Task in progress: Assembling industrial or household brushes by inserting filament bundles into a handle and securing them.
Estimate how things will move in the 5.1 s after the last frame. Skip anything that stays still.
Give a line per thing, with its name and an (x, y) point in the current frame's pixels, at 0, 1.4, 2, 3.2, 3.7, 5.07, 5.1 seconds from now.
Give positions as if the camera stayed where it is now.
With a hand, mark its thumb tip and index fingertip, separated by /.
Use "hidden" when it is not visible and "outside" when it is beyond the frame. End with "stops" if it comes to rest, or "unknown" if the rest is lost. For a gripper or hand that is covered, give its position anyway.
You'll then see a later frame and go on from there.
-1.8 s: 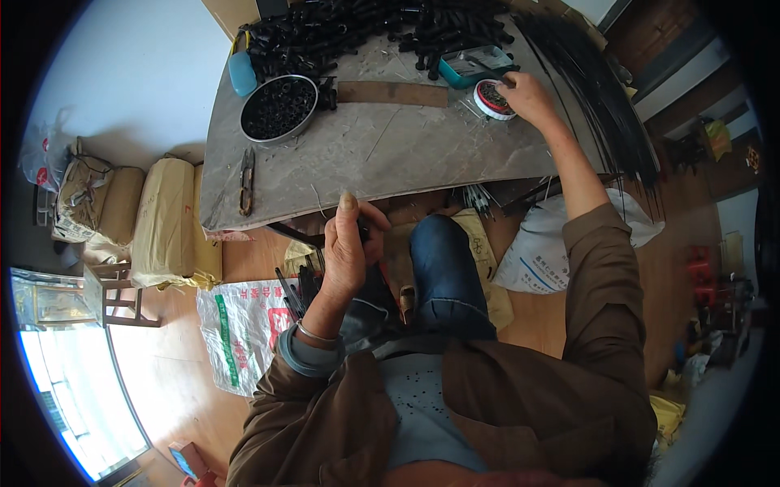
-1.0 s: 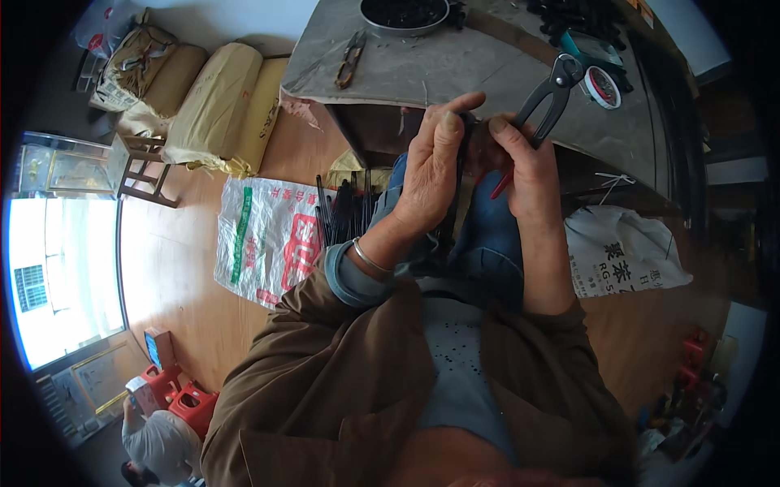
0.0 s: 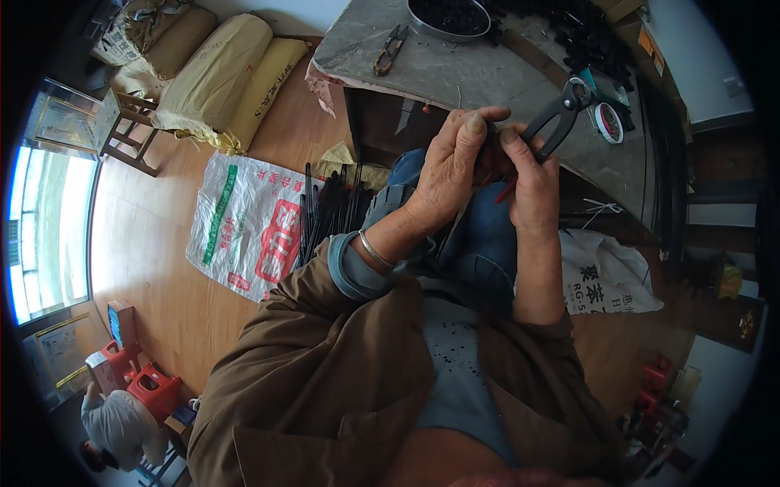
red-handled pincers: (552, 125) (505, 149) (535, 221) (537, 174) (568, 123) (587, 142) (587, 142)
assembled bundle of black ribs: (481, 161) (470, 169) (485, 176) (489, 175) (266, 223) (313, 205) (316, 203)
left hand: (476, 116)/(503, 117) (459, 107)/(493, 138) (487, 109)/(502, 162) (486, 74)/(509, 102) (258, 105)/(264, 109) (317, 189)/(315, 196) (319, 190)/(318, 196)
right hand: (511, 129)/(496, 137) (485, 177)/(475, 160) (527, 236)/(507, 226) (530, 197)/(534, 192) (575, 136)/(590, 130) (655, 155)/(655, 157) (659, 155)/(661, 159)

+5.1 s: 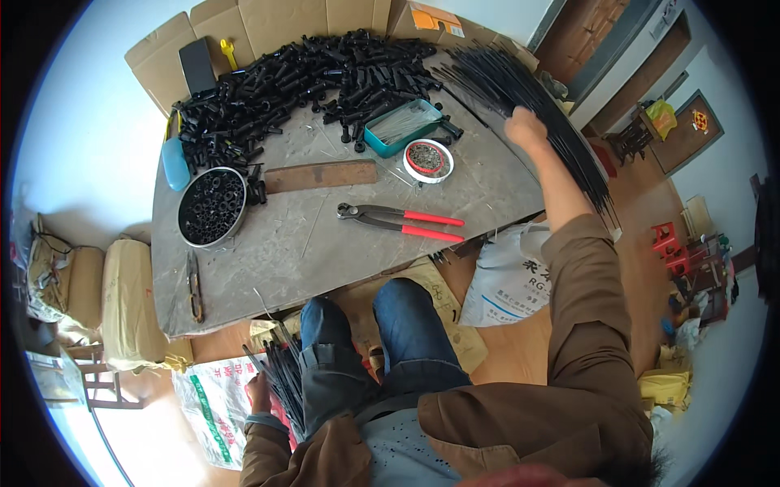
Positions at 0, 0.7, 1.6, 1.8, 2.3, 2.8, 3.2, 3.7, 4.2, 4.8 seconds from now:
red-handled pincers: (396, 219) (396, 219) (396, 219) (396, 219) (396, 219) (396, 219) (396, 219) (396, 219) (407, 214) (420, 234)
bundle of thin black ribs: (520, 113) (430, 105) (489, 237) (467, 279) (418, 220) (399, 185) (380, 224) (332, 227) (327, 256) (353, 285)
left hand: (262, 369)/(266, 373) (405, 292)/(427, 256) (403, 214)/(405, 220) (346, 94)/(386, 121) (396, 123)/(408, 137) (391, 120)/(399, 105) (330, 100)/(360, 108) (297, 117)/(323, 110) (352, 215)/(377, 187) (368, 238)/(399, 250)
right hand: (511, 119)/(516, 120) (463, 120)/(471, 106) (458, 239)/(459, 244) (435, 270)/(419, 266) (526, 169)/(532, 170) (522, 167)/(516, 169) (445, 277)/(443, 269) (418, 287)/(420, 272) (419, 226)/(417, 203) (346, 162)/(313, 187)

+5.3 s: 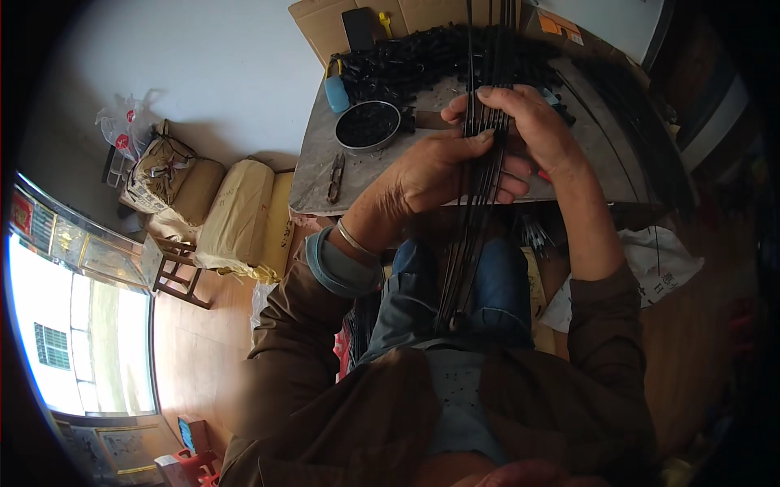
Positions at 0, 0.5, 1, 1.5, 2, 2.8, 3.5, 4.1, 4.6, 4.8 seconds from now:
bundle of thin black ribs: (484, 146) (485, 150) (487, 153) (464, 155) (469, 169) (468, 153) (438, 159) (434, 163) (436, 166) (439, 168)
left hand: (490, 133)/(518, 149) (493, 140)/(518, 150) (497, 158)/(517, 159) (476, 167)/(492, 168) (481, 190)/(488, 189) (460, 189)/(457, 110) (451, 120)/(461, 116) (435, 113)/(448, 109) (438, 120)/(451, 116) (446, 123)/(457, 119)
right hand: (486, 92)/(457, 113) (494, 90)/(463, 114) (514, 123)/(464, 140) (471, 99)/(464, 77) (477, 95)/(452, 99) (461, 164)/(449, 165) (458, 136)/(475, 116) (455, 137)/(468, 114) (461, 123)/(477, 104) (464, 112)/(479, 99)

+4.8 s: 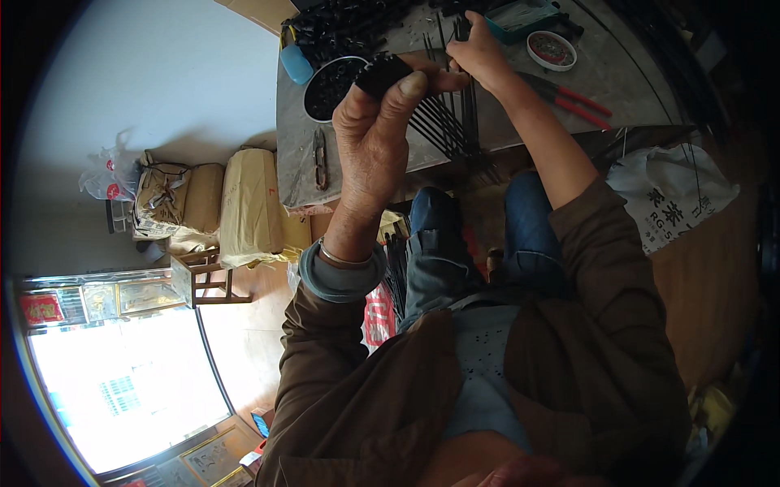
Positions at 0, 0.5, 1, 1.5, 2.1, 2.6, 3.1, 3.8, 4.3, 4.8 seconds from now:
bundle of thin black ribs: (433, 119) (442, 114) (445, 117) (440, 119) (441, 119) (444, 121) (453, 121) (455, 118) (467, 118) (455, 97)
left hand: (418, 77)/(432, 66) (427, 78)/(444, 68) (439, 85)/(452, 71) (435, 88)/(448, 75) (432, 85)/(445, 73) (441, 86)/(454, 77) (446, 84)/(459, 76) (466, 90)/(477, 78) (487, 107)/(492, 88) (470, 74)/(478, 60)
right hand: (448, 42)/(462, 22) (454, 25)/outside (461, 78)/(483, 86) (449, 79)/(475, 84) (455, 65)/(467, 73) (456, 72)/(473, 66) (450, 63)/(467, 55) (454, 63)/(462, 56) (426, 74)/(422, 49) (483, 7)/(485, 3)

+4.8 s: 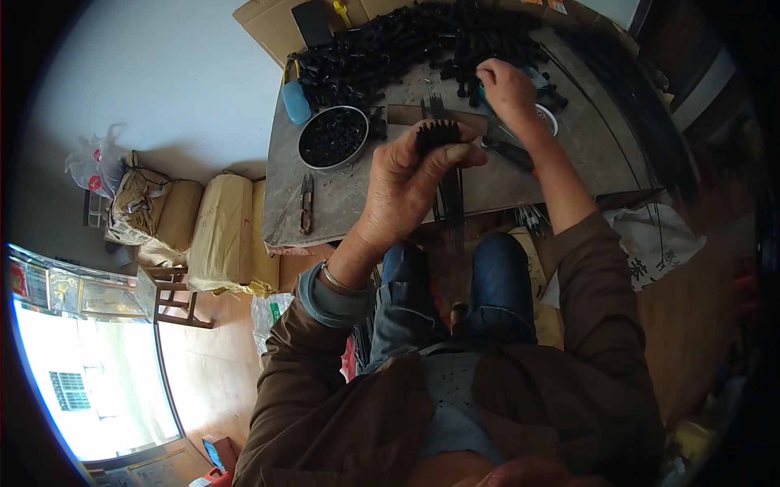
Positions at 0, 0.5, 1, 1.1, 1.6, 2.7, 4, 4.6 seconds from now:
thin metal wire: hidden hidden hidden hidden (476, 117) (493, 138) (468, 122) (461, 122)
left hand: (460, 152)/(469, 138) (456, 142)/(469, 126) (456, 137)/(469, 124) (456, 135)/(469, 122) (448, 132)/(462, 118) (472, 155)/(489, 137) (466, 157)/(476, 137) (469, 162)/(478, 141)
right hand: (478, 76)/(480, 72) (505, 84)/(508, 83) (510, 78)/(513, 75) (513, 62)/(515, 61) (492, 121)/(480, 110) (506, 134)/(494, 125) (502, 118)/(482, 115) (486, 124)/(472, 117)

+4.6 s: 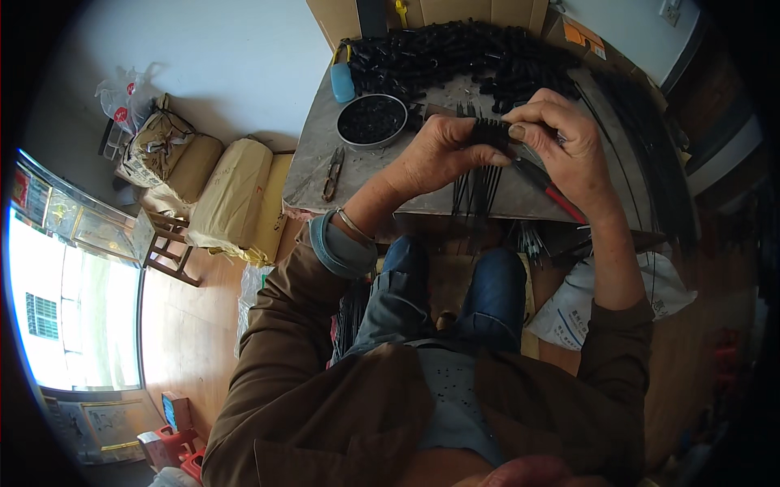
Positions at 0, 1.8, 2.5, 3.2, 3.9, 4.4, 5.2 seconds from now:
bundle of thin black ribs: (479, 174) (487, 179) (483, 197) hidden hidden hidden (484, 197)
thin metal wire: hidden hidden (551, 117) (490, 123) (483, 116) (479, 114) (474, 116)
left hand: (497, 161)/(508, 146) (490, 220)/(483, 155) (477, 231)/(475, 165) unknown
right hand: (520, 129)/(510, 120) (550, 96)/(552, 94) (557, 103)/(557, 98) (495, 117)/(491, 113) (490, 110)/(488, 106) stops

